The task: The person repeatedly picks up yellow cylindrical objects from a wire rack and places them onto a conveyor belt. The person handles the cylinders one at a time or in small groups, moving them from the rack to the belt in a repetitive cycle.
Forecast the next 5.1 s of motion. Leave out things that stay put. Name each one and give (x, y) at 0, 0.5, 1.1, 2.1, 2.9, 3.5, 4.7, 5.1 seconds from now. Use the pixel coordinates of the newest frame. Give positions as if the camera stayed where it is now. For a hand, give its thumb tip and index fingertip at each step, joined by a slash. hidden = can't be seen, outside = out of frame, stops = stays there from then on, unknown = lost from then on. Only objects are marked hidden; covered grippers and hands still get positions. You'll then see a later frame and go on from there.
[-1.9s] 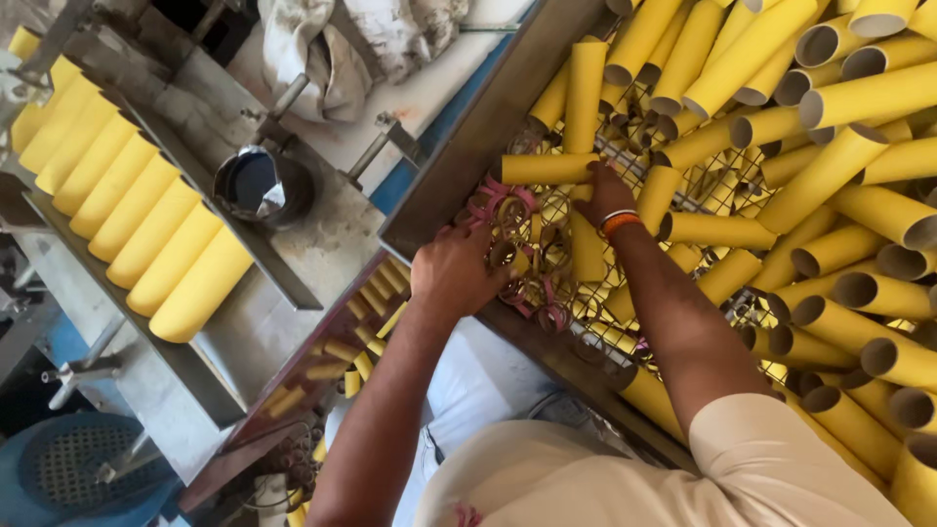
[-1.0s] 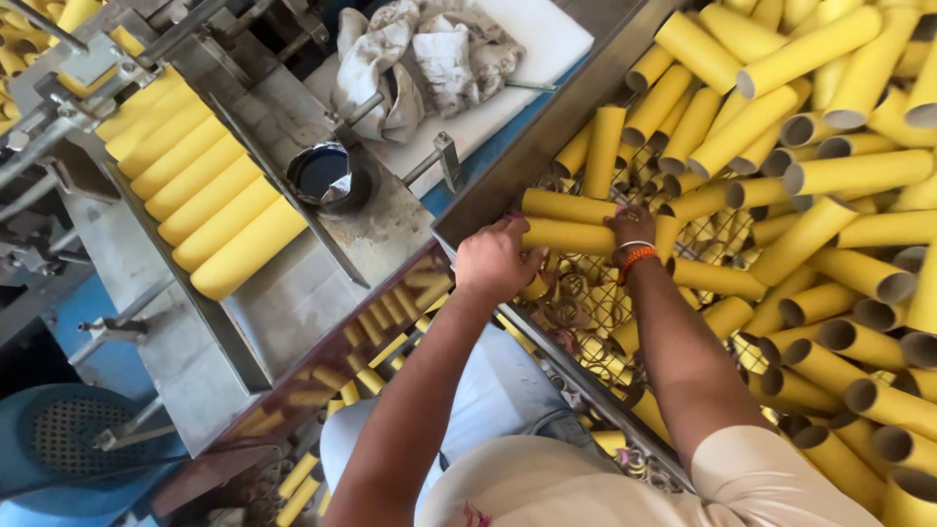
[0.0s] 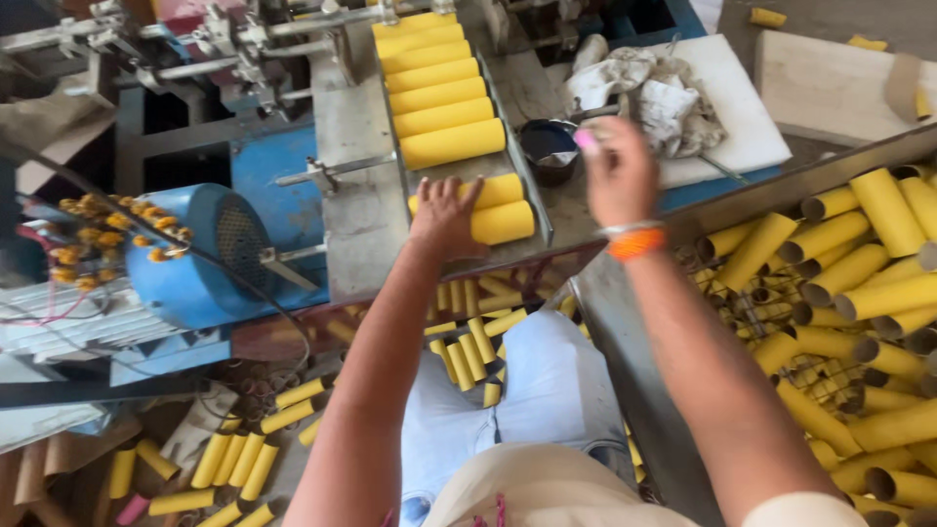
pair of yellow cardboard tubes: (480, 209) (462, 152) stops
pair of yellow cardboard tubes: hidden hidden (769, 379) (801, 303) (489, 196) (448, 174) stops
pair of yellow cardboard tubes: hidden hidden hidden hidden hidden (756, 262) (784, 275) (854, 290)
left hand: (487, 256)/(478, 172) (654, 239)/(662, 180) (748, 343)/(747, 320) (738, 332)/(738, 254) (485, 252)/(477, 176) (468, 253)/(493, 175) (736, 314)/(726, 304) (726, 298)/(711, 254)
right hand: (587, 149)/(597, 138) (706, 331)/(703, 311) (770, 390)/(796, 373) (874, 298)/(876, 276) (651, 224)/(655, 205) (751, 361)/(761, 353) (757, 300)/(754, 299) (905, 345)/(904, 331)

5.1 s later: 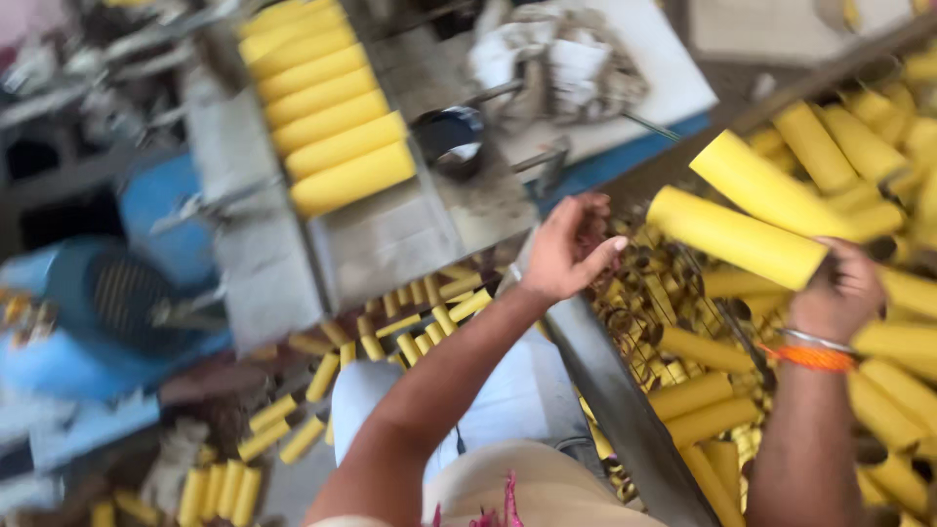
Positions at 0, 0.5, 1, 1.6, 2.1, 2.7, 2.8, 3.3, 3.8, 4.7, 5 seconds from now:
pair of yellow cardboard tubes: (750, 214) (383, 190) (369, 203) (329, 174) stops
pair of yellow cardboard tubes: hidden hidden hidden hidden (719, 340) (740, 348) (727, 360) (686, 307) (408, 193) (380, 181) (345, 182)
left hand: (618, 250)/(599, 207) (388, 291)/(289, 182) (396, 251)/(360, 166) (450, 247)/(441, 183) (609, 309)/(607, 270) (601, 314)/(599, 284) (603, 314)/(599, 285) (609, 332)/(610, 292) (395, 262)/(365, 187) (354, 228)/(335, 187) (403, 218)/(387, 176)
right hand: (809, 255)/(806, 243) (444, 150)/(438, 114) (421, 179)/(404, 161) (667, 263)/(670, 250) (662, 336)/(687, 318) (790, 377)/(797, 364) (773, 391)/(779, 387) (739, 312)/(731, 298) (438, 175)/(431, 166) (669, 262)/(676, 250) (680, 342)/(683, 330)

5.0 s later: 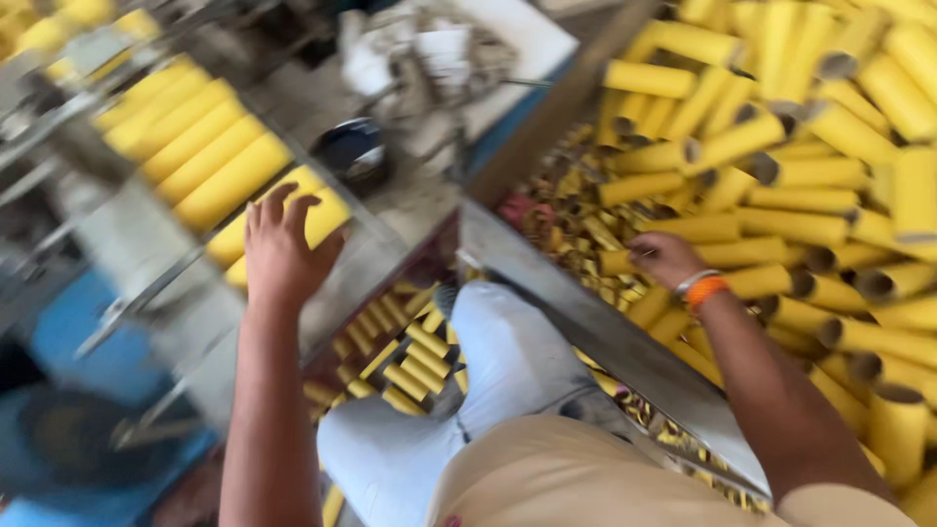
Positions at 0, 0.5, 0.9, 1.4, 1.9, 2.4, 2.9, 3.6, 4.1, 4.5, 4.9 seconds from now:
pair of yellow cardboard tubes: (281, 228) (229, 203) (229, 203) (229, 203) (229, 203) (229, 203) (229, 203) hidden hidden hidden hidden
pair of yellow cardboard tubes: hidden (674, 181) (665, 170) (616, 163) (324, 236) (291, 254) (222, 212) stops
pair of yellow cardboard tubes: hidden hidden hidden hidden hidden hidden (590, 220) (652, 131) (592, 232) (505, 145) (290, 262)
left hand: (350, 239)/(321, 206) (577, 245)/(566, 219) (573, 248)/(557, 231) (588, 223)/(560, 182) (358, 291)/(303, 239) (349, 275)/(310, 232) (583, 257)/(564, 233) (586, 257)/(566, 234) (580, 247)/(557, 213) (484, 275)/(428, 206) (303, 318)/(252, 280)
right hand: (629, 259)/(628, 249) (677, 193)/(697, 184) (704, 167)/(711, 158) (671, 153)/(659, 145) (359, 211)/(332, 213) (560, 196)/(556, 187) (625, 235)/(642, 217) (661, 155)/(660, 155) (631, 211)/(630, 206) (564, 125)/(576, 80) (293, 230)/(287, 215)

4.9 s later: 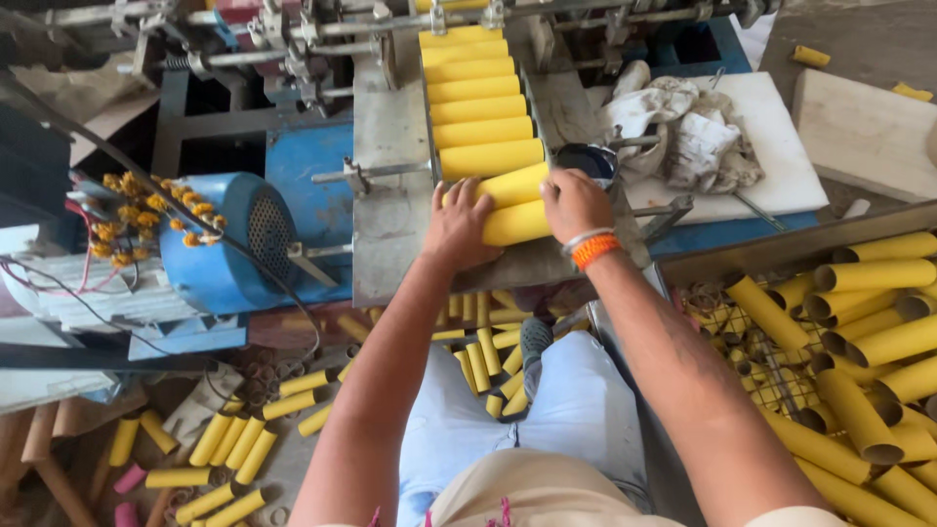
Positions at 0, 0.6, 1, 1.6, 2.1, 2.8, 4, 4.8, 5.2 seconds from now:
pair of yellow cardboard tubes: (512, 205) (484, 168) (484, 168) (484, 168) (484, 168) (484, 168) (484, 168) hidden hidden
pair of yellow cardboard tubes: hidden hidden outside (886, 313) (889, 308) (501, 223) (497, 170) stops
pair of yellow cardboard tubes: hidden hidden hidden hidden hidden hidden (830, 447) (702, 283) (520, 228)
left hand: (503, 250)/(493, 199) (701, 320)/(716, 287) (746, 364)/(733, 337) (747, 349)/(732, 324) (768, 352)/(759, 307) (483, 270)/(485, 196) (747, 392)/(740, 355) (677, 351)/(682, 275) (516, 275)/(507, 221)
right hand: (548, 184)/(555, 171) (703, 401)/(709, 395) (785, 357)/(812, 356) (832, 339)/(831, 338) (922, 367)/(931, 356) (597, 210)/(593, 177) (854, 462)/(890, 458) (763, 281)/(791, 248) (554, 213)/(561, 205)

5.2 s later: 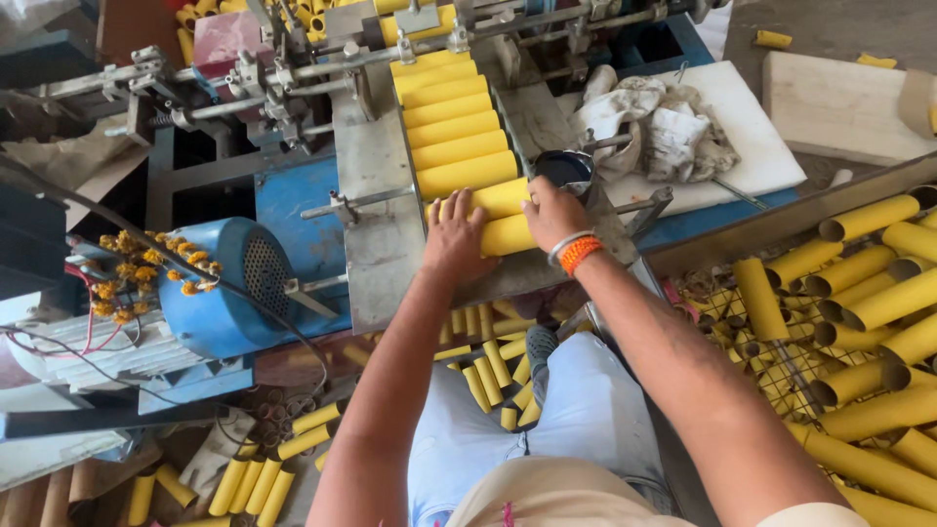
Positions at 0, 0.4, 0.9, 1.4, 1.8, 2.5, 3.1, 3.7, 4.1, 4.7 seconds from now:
pair of yellow cardboard tubes: (499, 218) (475, 228) (456, 177) (456, 177) (456, 177) (456, 177) (456, 177) (456, 177) hidden hidden
pair of yellow cardboard tubes: hidden hidden hidden (835, 365) (756, 330) (615, 216) (476, 218) (444, 182) stops
pair of yellow cardboard tubes: hidden hidden (758, 371) (758, 371) (758, 371) hidden hidden (683, 382) (752, 316) (828, 288)
left hand: (501, 261)/(486, 212) (532, 258)/(528, 209) (705, 379)/(705, 345) (733, 375)/(723, 350) (740, 372)/(732, 346) (609, 298)/(588, 234) (463, 261)/(452, 210) (728, 349)/(720, 314) (727, 348)/(708, 323) (748, 340)/(737, 289)
right hand: (527, 198)/(532, 190) (706, 324)/(711, 315) (827, 407)/(868, 391) (844, 384)/(844, 361) (786, 351)/(809, 359) (668, 205)/(692, 177) (682, 241)/(692, 230) (680, 366)/(698, 334) (759, 349)/(763, 348) (887, 309)/outside

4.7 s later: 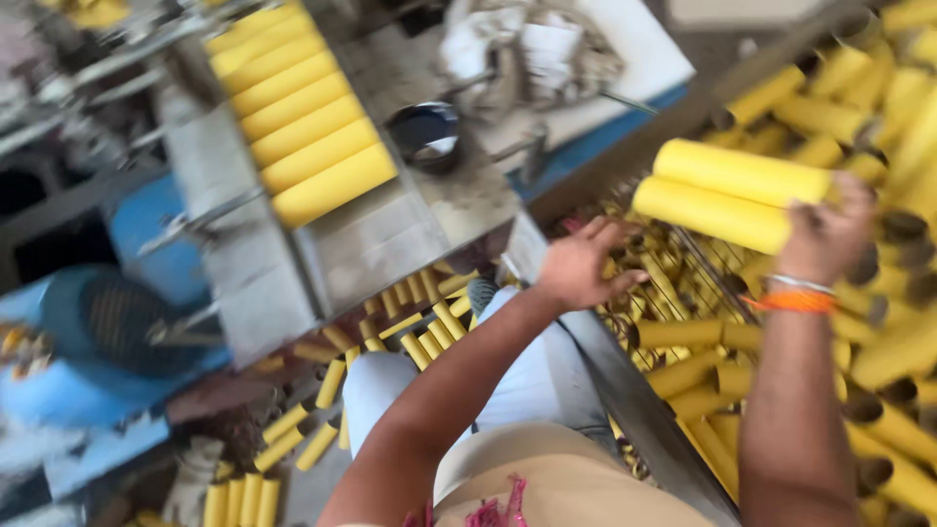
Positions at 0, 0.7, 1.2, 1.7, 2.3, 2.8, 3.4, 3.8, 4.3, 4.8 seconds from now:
pair of yellow cardboard tubes: (729, 195) (362, 224) (351, 219) (318, 184) (318, 184) (318, 184) (318, 184) (318, 184) (318, 184) hidden
pair of yellow cardboard tubes: hidden hidden hidden (670, 364) (699, 354) (703, 282) (349, 246) (374, 238) (320, 206) (320, 206)
left hand: (645, 274)/(631, 221) (371, 270)/(341, 222) (434, 254)/(422, 209) (637, 317)/(632, 285) (641, 316)/(629, 288) (628, 341)/(622, 281) (379, 286)/(344, 236) (382, 284)/(348, 232) (638, 318)/(633, 278) (643, 317)/(632, 294)
right hand: (787, 202)/(834, 180) (391, 198)/(392, 186) (680, 303)/(686, 294) (703, 346)/(706, 321) (632, 352)/(634, 343) (746, 266)/(765, 255) (379, 213)/(399, 212) (610, 224)/(617, 217) (664, 316)/(688, 291) (663, 312)/(667, 286)

